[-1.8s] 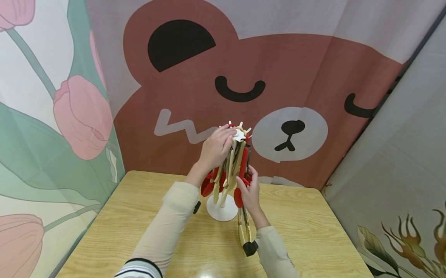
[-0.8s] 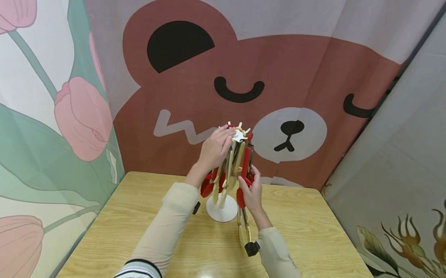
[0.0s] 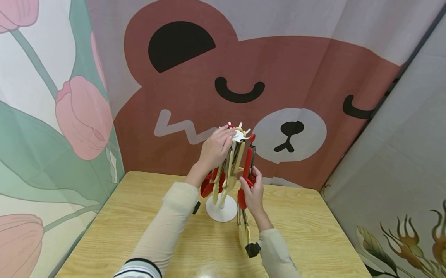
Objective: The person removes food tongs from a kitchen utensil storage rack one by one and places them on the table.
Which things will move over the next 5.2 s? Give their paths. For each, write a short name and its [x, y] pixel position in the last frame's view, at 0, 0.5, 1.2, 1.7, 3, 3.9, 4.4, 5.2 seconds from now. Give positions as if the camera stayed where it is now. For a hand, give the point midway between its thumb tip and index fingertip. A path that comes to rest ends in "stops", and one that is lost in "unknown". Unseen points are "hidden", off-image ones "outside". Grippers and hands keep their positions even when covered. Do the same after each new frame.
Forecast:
red silicone tongs: [247, 172] [249, 175] [250, 179] [251, 183] [256, 194] [258, 205] [259, 208] [258, 215]
right hand: [248, 172] [250, 175] [251, 178] [252, 182] [256, 192] [261, 199] [264, 204] [259, 211]

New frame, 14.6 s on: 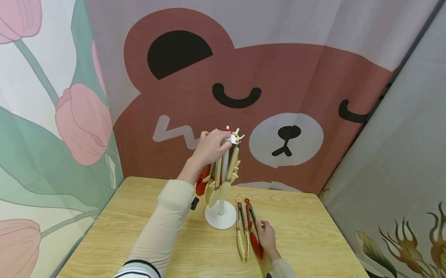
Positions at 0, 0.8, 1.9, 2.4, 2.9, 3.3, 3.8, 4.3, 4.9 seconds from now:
cream silicone tongs: [217, 171] [218, 174] [227, 168] stops
left hand: [234, 139] [234, 141] [227, 138] stops
right hand: [261, 222] [261, 221] [259, 218] [260, 219] [259, 217] [259, 214] [256, 208] [255, 202] [250, 196]

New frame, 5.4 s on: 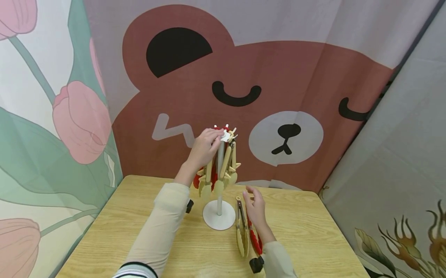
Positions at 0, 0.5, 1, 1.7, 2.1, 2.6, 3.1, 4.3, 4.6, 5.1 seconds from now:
right hand: [247, 190] [242, 183] [236, 176] [232, 174] [230, 173] [229, 173] [228, 172] [234, 180] [236, 178] [233, 180]

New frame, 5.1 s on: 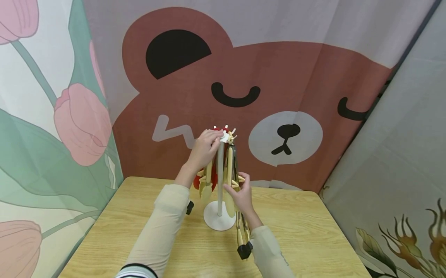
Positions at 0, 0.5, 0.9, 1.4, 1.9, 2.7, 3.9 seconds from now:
cream silicone tongs: [231, 173] [232, 173] [232, 173] [233, 174] [238, 175] [245, 183] [255, 197]
right hand: [232, 180] [233, 179] [233, 178] [235, 178] [239, 178] [247, 185] [256, 197]

